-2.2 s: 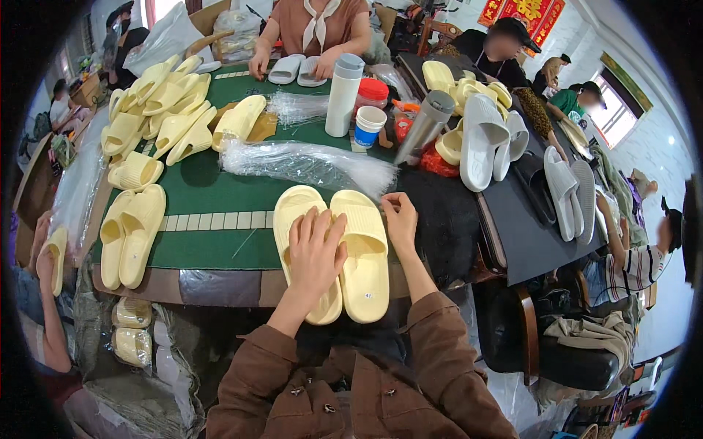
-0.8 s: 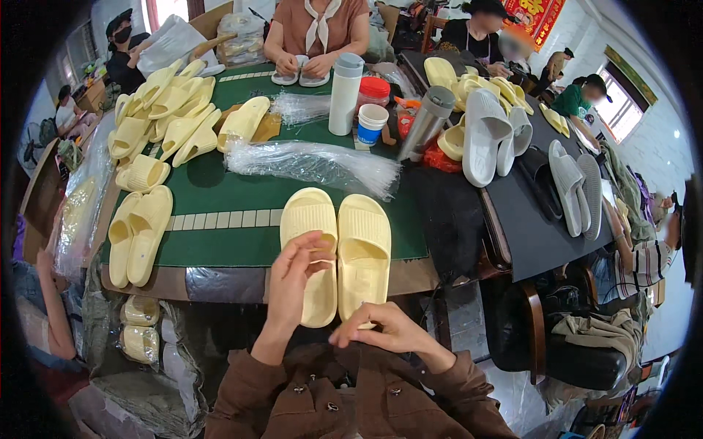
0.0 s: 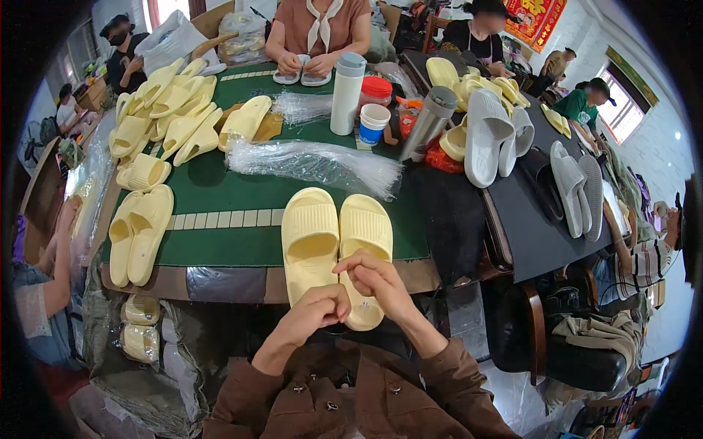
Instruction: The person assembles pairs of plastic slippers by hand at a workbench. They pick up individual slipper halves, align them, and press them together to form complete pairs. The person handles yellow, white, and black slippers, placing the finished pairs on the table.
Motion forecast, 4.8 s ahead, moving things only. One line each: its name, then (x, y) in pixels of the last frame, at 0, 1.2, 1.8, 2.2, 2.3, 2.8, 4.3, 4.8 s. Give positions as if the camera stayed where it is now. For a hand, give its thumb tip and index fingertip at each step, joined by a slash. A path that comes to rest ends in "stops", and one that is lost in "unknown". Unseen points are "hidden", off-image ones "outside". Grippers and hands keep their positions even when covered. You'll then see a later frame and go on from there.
thin clear plastic tie: (338, 280) (340, 253) hidden hidden hidden hidden (337, 196) (335, 199)
left hand: (335, 312)/(342, 315) (331, 264)/(315, 244) (348, 257)/(332, 241) (350, 252)/(332, 247) (350, 251)/(331, 250) (354, 251)/(334, 243) (331, 196)/(331, 195) (331, 196)/(329, 195)
right hand: (351, 270)/(336, 271) (351, 264)/(354, 248) (348, 246)/(347, 242) (360, 270)/(358, 248) (364, 253)/(362, 238) (343, 201)/(336, 193) (343, 195)/(344, 180) (346, 189)/(342, 191)

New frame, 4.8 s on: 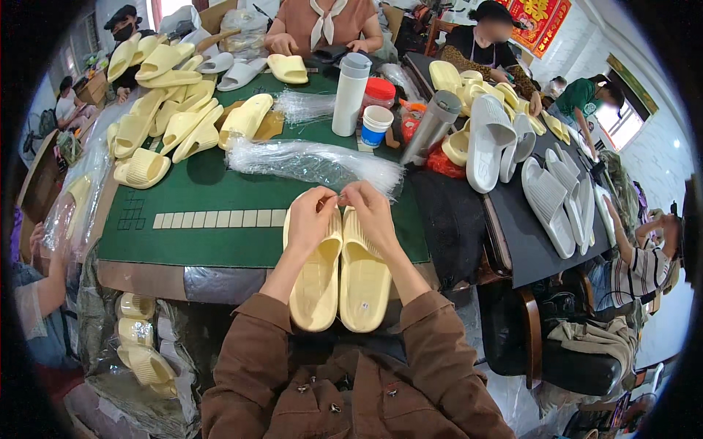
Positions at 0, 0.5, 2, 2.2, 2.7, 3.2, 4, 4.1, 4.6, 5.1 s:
left hand: (334, 197)/(332, 196) (319, 191)/(319, 188) (330, 198)/(330, 196) (330, 199)/(330, 197) (331, 200)/(332, 198) (332, 200)/(331, 198) (327, 203)/(331, 193) (328, 203)/(332, 194) (328, 203)/(333, 199) (327, 203)/(333, 200)
right hand: (350, 190)/(346, 192) (344, 197)/(343, 198) (345, 196)/(343, 195) (348, 195)/(344, 193) (343, 199)/(343, 199) (341, 198)/(334, 188) (441, 193)/(425, 203) (500, 201)/(484, 205) (505, 196)/(513, 194) (496, 164)/(502, 169)

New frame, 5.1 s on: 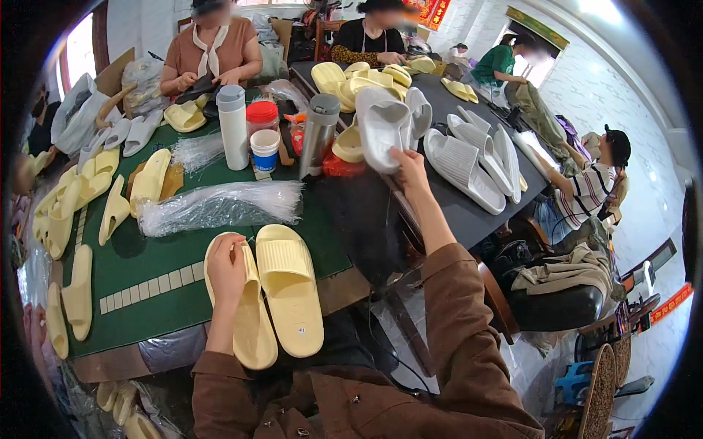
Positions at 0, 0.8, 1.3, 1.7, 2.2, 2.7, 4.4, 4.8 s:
yellow slipper: (244, 301) (230, 296) (163, 310) (87, 331) stops
yellow slipper: (288, 289) (287, 288) (211, 301) (112, 310) stops
white slipper: (381, 128) (498, 117) (367, 195) (258, 252) (240, 283) (227, 302) (233, 308) (233, 309)
white slipper: (417, 116) (426, 168) (303, 244) (302, 239) (295, 260) (273, 286) (276, 290) (276, 290)
left hand: (234, 244)/(239, 239) (288, 318)/(277, 293) (204, 320)/(194, 302) (106, 317)/(94, 298) (214, 289)/(196, 266) (204, 312)/(195, 276) (268, 289)/(254, 259) (257, 280)/(255, 253)
right hand: (391, 148)/(401, 150) (518, 191)/(504, 169) (430, 266)/(398, 236) (317, 282)/(313, 257) (322, 267)/(320, 236) (298, 292)/(301, 260) (300, 238)/(288, 239) (296, 225)/(290, 224)

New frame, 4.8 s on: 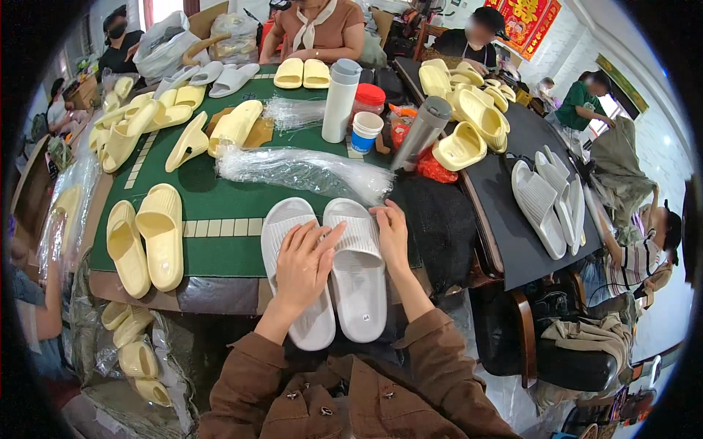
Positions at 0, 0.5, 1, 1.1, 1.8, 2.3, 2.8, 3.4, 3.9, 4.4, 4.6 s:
thin clear plastic tie: hidden (367, 204) (412, 240) (418, 239) (325, 282) (338, 309) (335, 274) (332, 270) hidden hidden hidden
left hand: (336, 252)/(341, 225) (328, 248)/(335, 230) (259, 263)/(278, 250) (293, 292)/(308, 279) (318, 298)/(327, 291) (315, 319)/(335, 319) (305, 300)/(319, 294) (303, 300)/(309, 288) (335, 296)/(304, 254) (345, 275)/(321, 252) (340, 270)/(319, 250)
right hand: (380, 212)/(374, 209) (377, 204)/(371, 199) (425, 229)/(415, 219) (421, 239)/(416, 222) (333, 279)/(331, 280) (336, 284)/(331, 293) (355, 274)/(347, 276) (361, 273)/(351, 264) (348, 272)/(348, 257) (338, 255)/(338, 253) (340, 260)/(340, 257)

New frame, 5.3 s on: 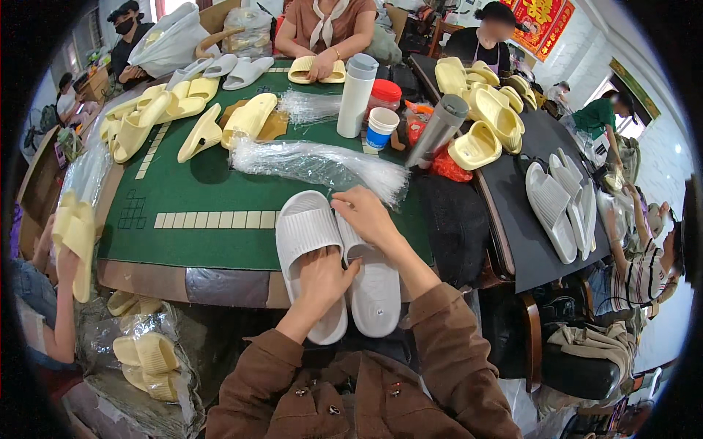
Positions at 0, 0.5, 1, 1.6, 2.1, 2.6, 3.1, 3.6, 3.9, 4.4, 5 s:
thin clear plastic tie: hidden hidden (328, 198) (336, 196) (338, 186) (323, 188) (332, 195) (334, 197) (330, 197) (335, 196) (334, 192)
left hand: (359, 263)/(332, 249) (358, 263)/(333, 249) (354, 265)/(331, 247) (333, 208)/(328, 198) (329, 190)/(326, 190) (312, 183)/(312, 181) (324, 192)/(324, 191) stops
right hand: (335, 204)/(337, 198) (325, 202)/(319, 198) (334, 193)/(327, 196) (356, 182)/(348, 185) (350, 183)/(347, 182) (337, 197)/(338, 197) (339, 196)/(342, 195) (337, 201)/(341, 197) (338, 202)/(341, 197) (338, 201)/(341, 198) (340, 196)/(343, 194)

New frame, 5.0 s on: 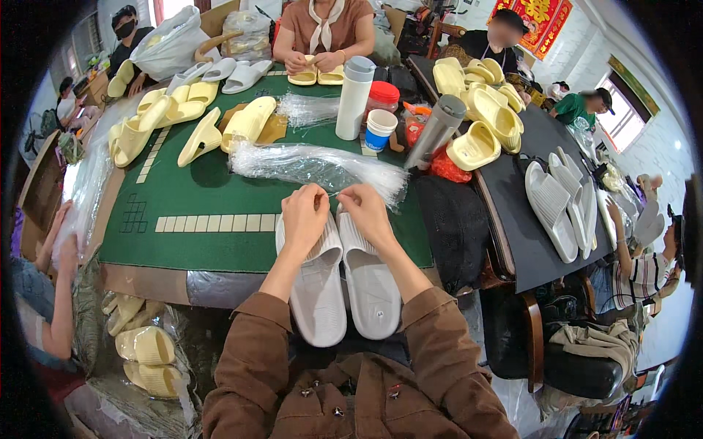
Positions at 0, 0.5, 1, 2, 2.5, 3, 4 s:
right hand: (340, 198)/(343, 196) (340, 197)/(340, 195) (342, 195)/(341, 193) (344, 194)/(341, 192) (349, 190)/(347, 178) (344, 194)/(340, 192) (523, 174)/(517, 169)

